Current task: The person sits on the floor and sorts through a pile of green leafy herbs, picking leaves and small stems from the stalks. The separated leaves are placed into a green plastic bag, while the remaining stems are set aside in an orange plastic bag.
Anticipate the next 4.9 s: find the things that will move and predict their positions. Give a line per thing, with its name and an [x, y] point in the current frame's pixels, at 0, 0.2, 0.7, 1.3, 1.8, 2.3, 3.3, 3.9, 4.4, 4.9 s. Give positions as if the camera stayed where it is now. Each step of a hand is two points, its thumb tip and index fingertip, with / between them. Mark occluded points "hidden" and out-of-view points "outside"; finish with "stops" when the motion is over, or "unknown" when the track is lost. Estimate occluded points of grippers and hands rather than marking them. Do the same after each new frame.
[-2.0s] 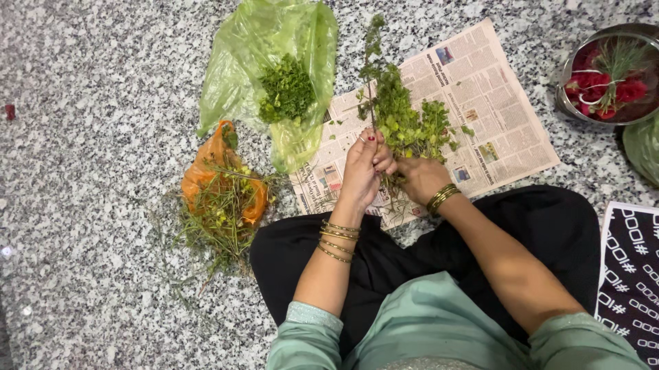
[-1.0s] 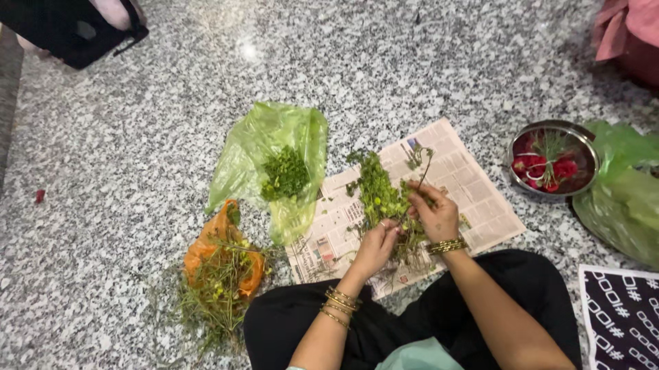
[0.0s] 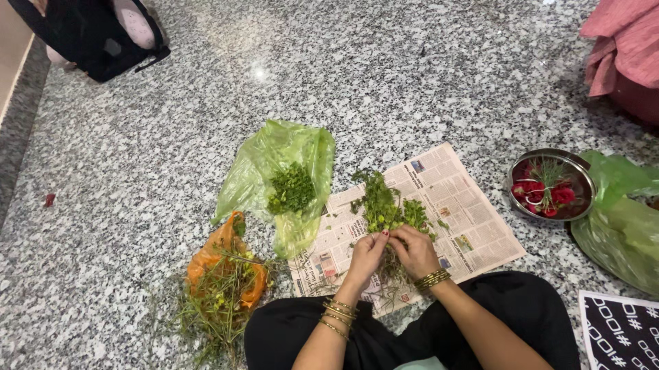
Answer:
leafy herb stalk: [387, 233] [384, 237] [386, 235] [386, 237] [384, 249] [393, 252] [394, 239] [389, 240] stops
left hand: [385, 234]/[391, 246] [387, 233]/[386, 249] [382, 233]/[387, 243] [380, 231]/[390, 235] [376, 237]/[375, 258] [388, 245]/[381, 265] [389, 240]/[398, 250] [388, 237]/[390, 243] [388, 238]/[394, 249] [386, 234]/[389, 245]
right hand: [392, 239]/[390, 234] [392, 242]/[388, 237] [392, 239]/[390, 238] [398, 234]/[395, 235] [412, 230]/[405, 236] [426, 217]/[403, 219] [403, 232]/[399, 233] [397, 237]/[402, 240] [404, 235]/[400, 235] [403, 232]/[398, 234]

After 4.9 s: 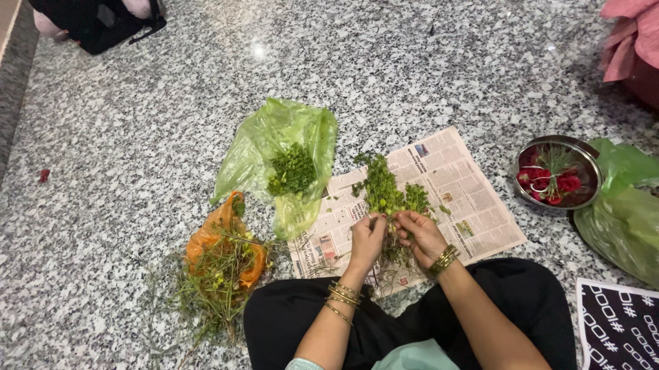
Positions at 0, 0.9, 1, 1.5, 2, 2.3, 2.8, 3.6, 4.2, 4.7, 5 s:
leafy herb stalk: [385, 222] [371, 246] [371, 248] [373, 252] [339, 235] [282, 232] [226, 243] hidden hidden hidden hidden
left hand: [383, 218]/[386, 229] [368, 215]/[368, 231] [364, 214]/[364, 230] [356, 211]/[358, 229] [302, 203]/[316, 213] [232, 216]/[249, 213] [213, 229]/[202, 233] [257, 218]/[227, 211] [387, 240]/[379, 223] [383, 247]/[376, 235] [382, 248]/[374, 241]
right hand: [400, 215]/[395, 218] [379, 241]/[382, 249] [380, 239]/[380, 249] [399, 225]/[401, 238] [414, 224]/[413, 233] [421, 230]/[414, 227] [386, 226]/[384, 231] [384, 261]/[381, 253] [394, 247]/[388, 239] [389, 255]/[388, 237] [392, 259]/[389, 238]

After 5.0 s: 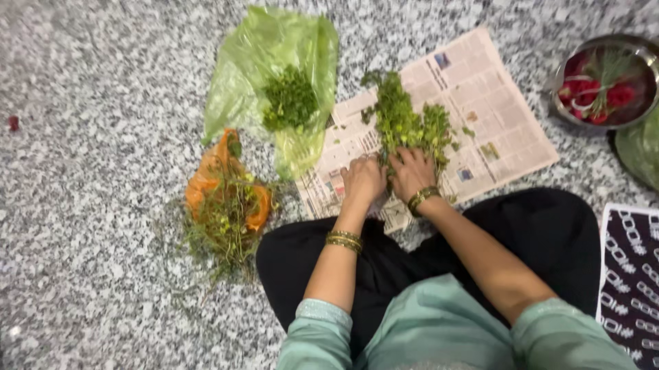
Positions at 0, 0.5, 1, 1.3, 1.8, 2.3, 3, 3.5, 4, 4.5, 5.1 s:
leafy herb stalk: hidden [379, 144] [379, 141] [377, 141] [360, 132] [381, 145] [392, 163] [399, 165] stops
left hand: [385, 168]/[376, 161] [384, 153]/[379, 148] [379, 153]/[375, 146] [376, 150]/[374, 143] [358, 142]/[368, 145] [377, 154]/[380, 155] [386, 170]/[391, 171] [394, 171]/[400, 180] [397, 172]/[401, 180] [391, 169]/[398, 181] [392, 169]/[400, 183]
right hand: [396, 178]/[392, 156] [389, 183]/[385, 160] [382, 200]/[384, 171] [384, 210]/[381, 176] [382, 222]/[379, 187] [403, 160]/[399, 142] [405, 168]/[407, 145] [410, 165]/[402, 151] [405, 163]/[400, 155] [404, 165]/[406, 179] [412, 154]/[398, 158]

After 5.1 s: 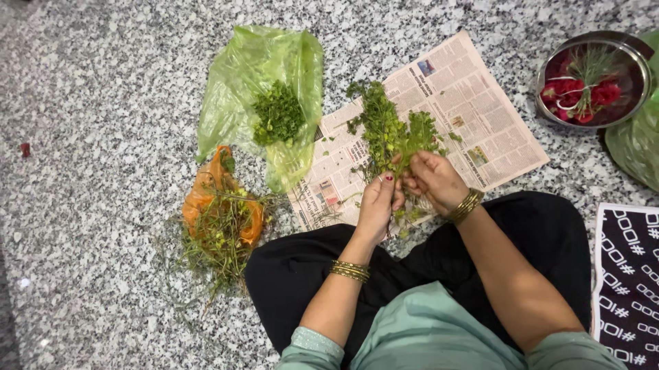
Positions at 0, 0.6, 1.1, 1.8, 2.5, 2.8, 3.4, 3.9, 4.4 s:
left hand: [389, 174]/[399, 189] [386, 165]/[396, 179] [388, 163]/[395, 182] [394, 167]/[397, 184] [391, 170]/[398, 188] [394, 173]/[399, 190] [400, 177]/[405, 186] [404, 177]/[405, 181] [404, 172]/[404, 185]
right hand: [410, 158]/[396, 163] [398, 161]/[399, 166] [401, 155]/[401, 164] [401, 159]/[402, 159] [413, 158]/[407, 168] [417, 157]/[410, 165] [414, 161]/[404, 155] [413, 163]/[407, 159] [412, 158]/[410, 167]

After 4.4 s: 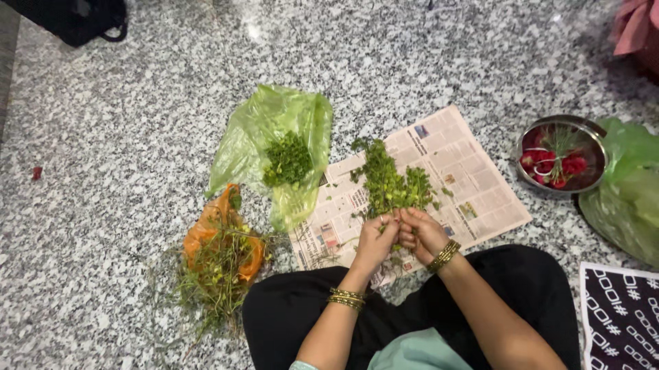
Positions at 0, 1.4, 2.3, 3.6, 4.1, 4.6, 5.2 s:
leafy herb stalk: [395, 218] [280, 210] hidden hidden hidden hidden hidden
thin dark herb stalk: hidden hidden hidden [423, 182] [402, 206] [372, 192] [369, 183]
left hand: [396, 222]/[397, 234] [251, 211]/[256, 206] [204, 240]/[165, 243] [340, 193]/[330, 173] [400, 209]/[403, 203] [374, 201]/[384, 199] [376, 202]/[388, 196]
right hand: [404, 210]/[402, 218] [337, 140]/[340, 142] [396, 245]/[389, 242] [422, 210]/[421, 194] [417, 224]/[412, 207] [395, 263]/[395, 225] [409, 240]/[405, 224]

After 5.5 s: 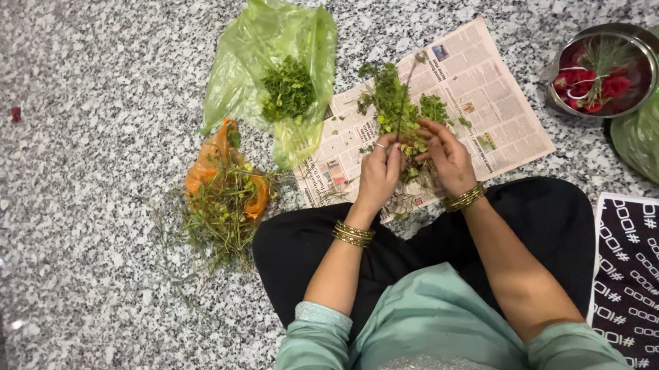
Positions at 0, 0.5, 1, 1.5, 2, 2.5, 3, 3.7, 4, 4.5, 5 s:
thin dark herb stalk: [398, 134] [402, 152] [397, 165] [403, 182] [395, 176] [360, 174] [360, 174] [383, 158] [388, 157] [368, 155] [337, 162]
left hand: [398, 146]/[402, 138] [403, 152]/[403, 158] [399, 151]/[399, 170] [410, 163]/[406, 183] [402, 153]/[402, 171] [324, 129]/[339, 148] [321, 130]/[338, 146] [389, 147]/[388, 168] [392, 149]/[394, 169] [361, 140]/[369, 167] [317, 138]/[331, 164]
right hand: [428, 139]/[421, 120] [411, 149]/[411, 146] [422, 146]/[416, 152] [434, 130]/[418, 123] [413, 149]/[409, 153] [429, 138]/[423, 139] [385, 172]/[371, 174] [395, 163]/[395, 158] [402, 156]/[404, 153] [423, 141]/[420, 145] [405, 152]/[380, 168]

